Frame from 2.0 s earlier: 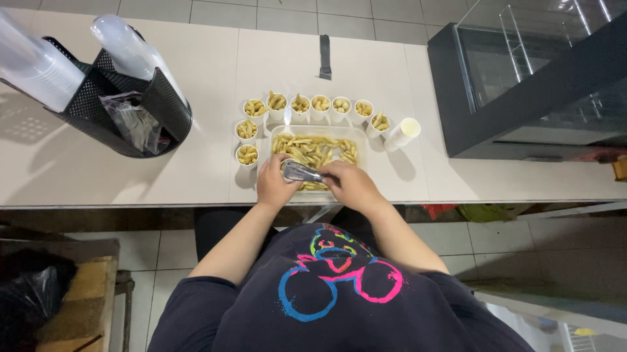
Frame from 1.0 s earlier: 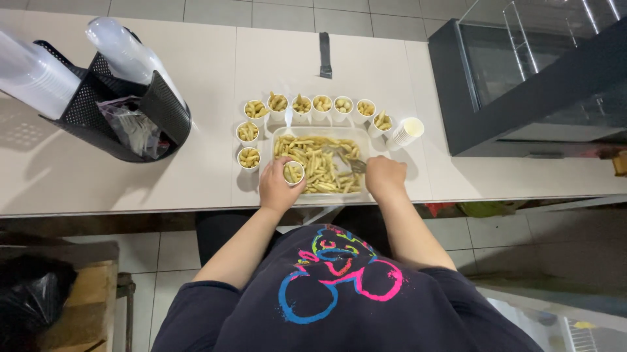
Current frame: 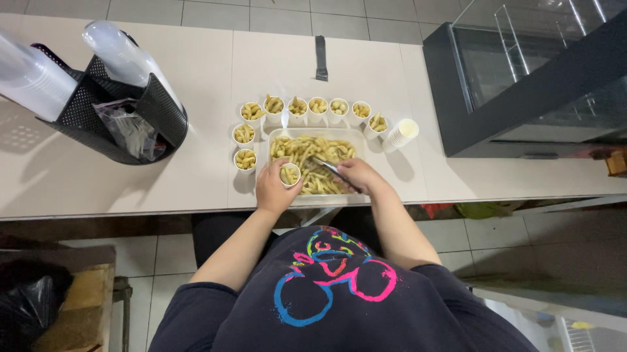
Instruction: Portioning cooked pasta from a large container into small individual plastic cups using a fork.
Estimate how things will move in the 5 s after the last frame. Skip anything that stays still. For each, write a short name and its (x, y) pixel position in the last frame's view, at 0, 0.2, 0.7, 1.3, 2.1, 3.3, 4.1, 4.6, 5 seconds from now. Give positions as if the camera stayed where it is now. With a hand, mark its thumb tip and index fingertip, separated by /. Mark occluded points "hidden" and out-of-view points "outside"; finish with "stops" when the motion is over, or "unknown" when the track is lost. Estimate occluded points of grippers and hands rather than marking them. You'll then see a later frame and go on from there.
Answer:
metal tongs: (333, 170) (341, 160) (332, 161) (326, 156) (324, 153) (314, 165) (319, 161) (341, 149) (343, 150)
white paper cup with pasta: (289, 174) (289, 174) (290, 174) (290, 174) (290, 173) (285, 168) (286, 165) (295, 154) (295, 148)
left hand: (300, 178)/(287, 162) (300, 178)/(287, 162) (300, 178)/(288, 163) (300, 179)/(287, 163) (302, 177)/(288, 162) (298, 176)/(282, 157) (299, 171)/(282, 153) (309, 161)/(292, 143) (307, 155)/(291, 137)
right hand: (338, 168)/(333, 171) (352, 167)/(349, 172) (344, 168)/(344, 169) (336, 166)/(337, 161) (340, 166)/(334, 158) (333, 176)/(327, 166) (340, 171)/(331, 160) (358, 160)/(353, 152) (363, 161)/(358, 153)

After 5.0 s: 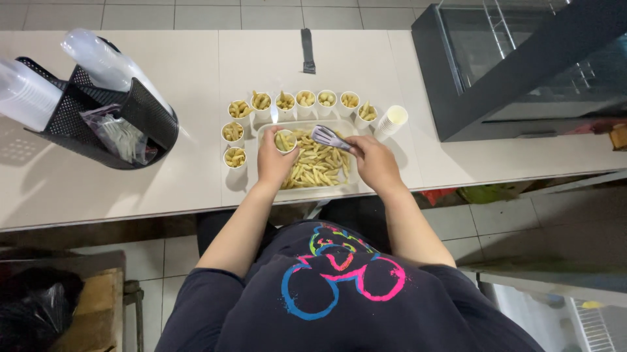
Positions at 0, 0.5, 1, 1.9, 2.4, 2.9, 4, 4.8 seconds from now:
metal tongs: (334, 140) (325, 139) (334, 137) (367, 174) stops
white paper cup with pasta: (285, 141) (288, 143) (286, 145) (304, 159) (349, 144) (395, 125) (380, 125) (381, 135)
left hand: (298, 148)/(281, 130) (300, 150)/(285, 131) (302, 152)/(285, 134) (316, 169)/(306, 146) (358, 165)/(349, 132) (373, 159)/(369, 126) (361, 154)/(365, 137) (359, 157)/(364, 142)
right hand: (353, 149)/(347, 141) (347, 150)/(339, 142) (350, 150)/(347, 138) (308, 183)/(316, 147) (338, 163)/(348, 136) (377, 141)/(392, 124) (365, 143)/(382, 138) (380, 131)/(399, 114)

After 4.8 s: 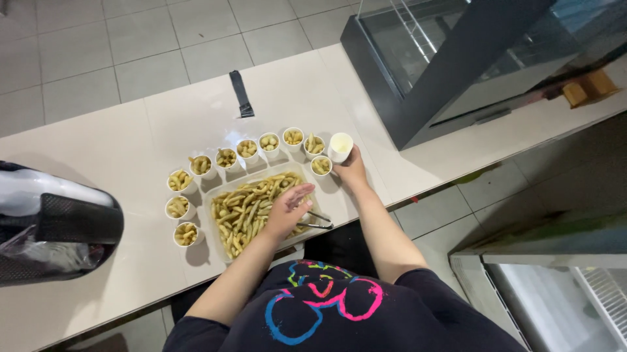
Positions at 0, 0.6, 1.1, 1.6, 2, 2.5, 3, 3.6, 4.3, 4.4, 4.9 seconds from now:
stack of white paper cups: (340, 148) (349, 166) (334, 181) (302, 247) (290, 268) (284, 265) (289, 269) (292, 262) (331, 214) (338, 200) (362, 142)
white paper cup: hidden hidden hidden hidden hidden hidden (268, 264) (246, 284) (273, 219) (287, 203) (308, 171)
left hand: (310, 204)/(311, 187) (309, 206)/(311, 189) (307, 211)/(306, 199) (274, 259)/(275, 252) (261, 279)/(258, 275) (270, 274)/(269, 239) (276, 292)/(271, 245) (265, 303)/(244, 259) (292, 233)/(269, 203) (304, 218)/(285, 189) (319, 185)/(309, 159)
right hand: (331, 164)/(345, 142) (337, 179)/(350, 159) (331, 200)/(341, 173) (299, 283)/(297, 227) (288, 305)/(281, 243) (283, 298)/(281, 243) (283, 297)/(283, 245) (287, 288)/(288, 244) (319, 234)/(335, 196) (325, 221)/(342, 184) (349, 155)/(371, 133)

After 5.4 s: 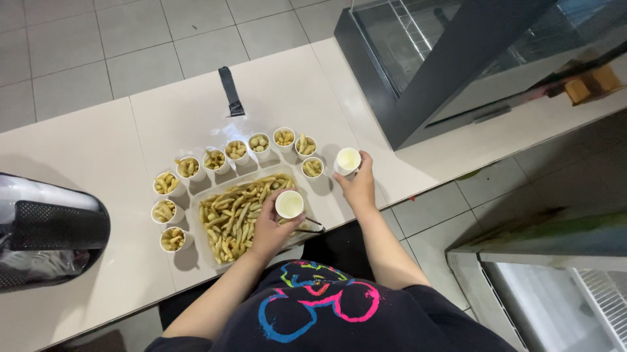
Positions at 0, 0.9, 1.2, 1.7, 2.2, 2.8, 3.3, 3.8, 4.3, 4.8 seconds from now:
metal tongs: (310, 225) (295, 213) (300, 197) (275, 222) (290, 198) (310, 198) (298, 202) (295, 203) (292, 204) (293, 184)
white paper cup: (289, 204) (235, 226) (233, 229) (235, 227) (222, 221) (228, 221) (228, 220) (222, 220) (216, 222) (221, 223)
left hand: (303, 219)/(289, 191) (249, 232)/(230, 215) (248, 234)/(226, 220) (250, 232)/(228, 217) (241, 224)/(214, 212) (244, 224)/(217, 211) (244, 224)/(216, 211) (239, 221)/(209, 210) (234, 222)/(204, 213) (239, 223)/(210, 214)
right hand: (334, 175)/(361, 152) (306, 234)/(298, 210) (310, 220)/(305, 204) (280, 240)/(275, 230) (300, 219)/(300, 218) (323, 208)/(322, 209) (307, 220)/(306, 222) (277, 227)/(275, 223) (283, 205)/(281, 210) (299, 197)/(304, 199)

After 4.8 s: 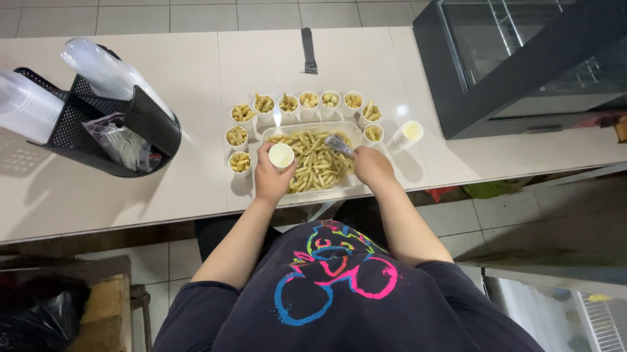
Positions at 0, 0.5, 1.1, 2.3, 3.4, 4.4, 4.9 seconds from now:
metal tongs: (341, 147) (320, 159) (340, 179) (344, 149) (345, 145) (336, 145) (318, 150)
right hand: (353, 154)/(355, 158) (333, 174)/(330, 168) (354, 175)/(354, 178) (356, 155)/(358, 158) (356, 159)/(358, 149) (349, 160)/(348, 151) (338, 163)/(335, 152)

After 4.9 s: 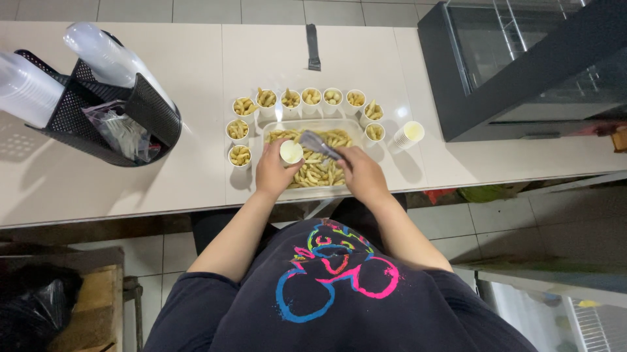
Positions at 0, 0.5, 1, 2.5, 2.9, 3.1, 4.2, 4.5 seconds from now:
metal tongs: (321, 147) (353, 142) (349, 151) (347, 148) (337, 142) (335, 141) (326, 145) (333, 155)
right hand: (341, 161)/(339, 150) (364, 157)/(363, 154) (367, 160)/(363, 159) (356, 160)/(362, 158) (350, 156)/(353, 149) (350, 157)/(350, 150) (342, 160)/(340, 150) (344, 168)/(346, 163)

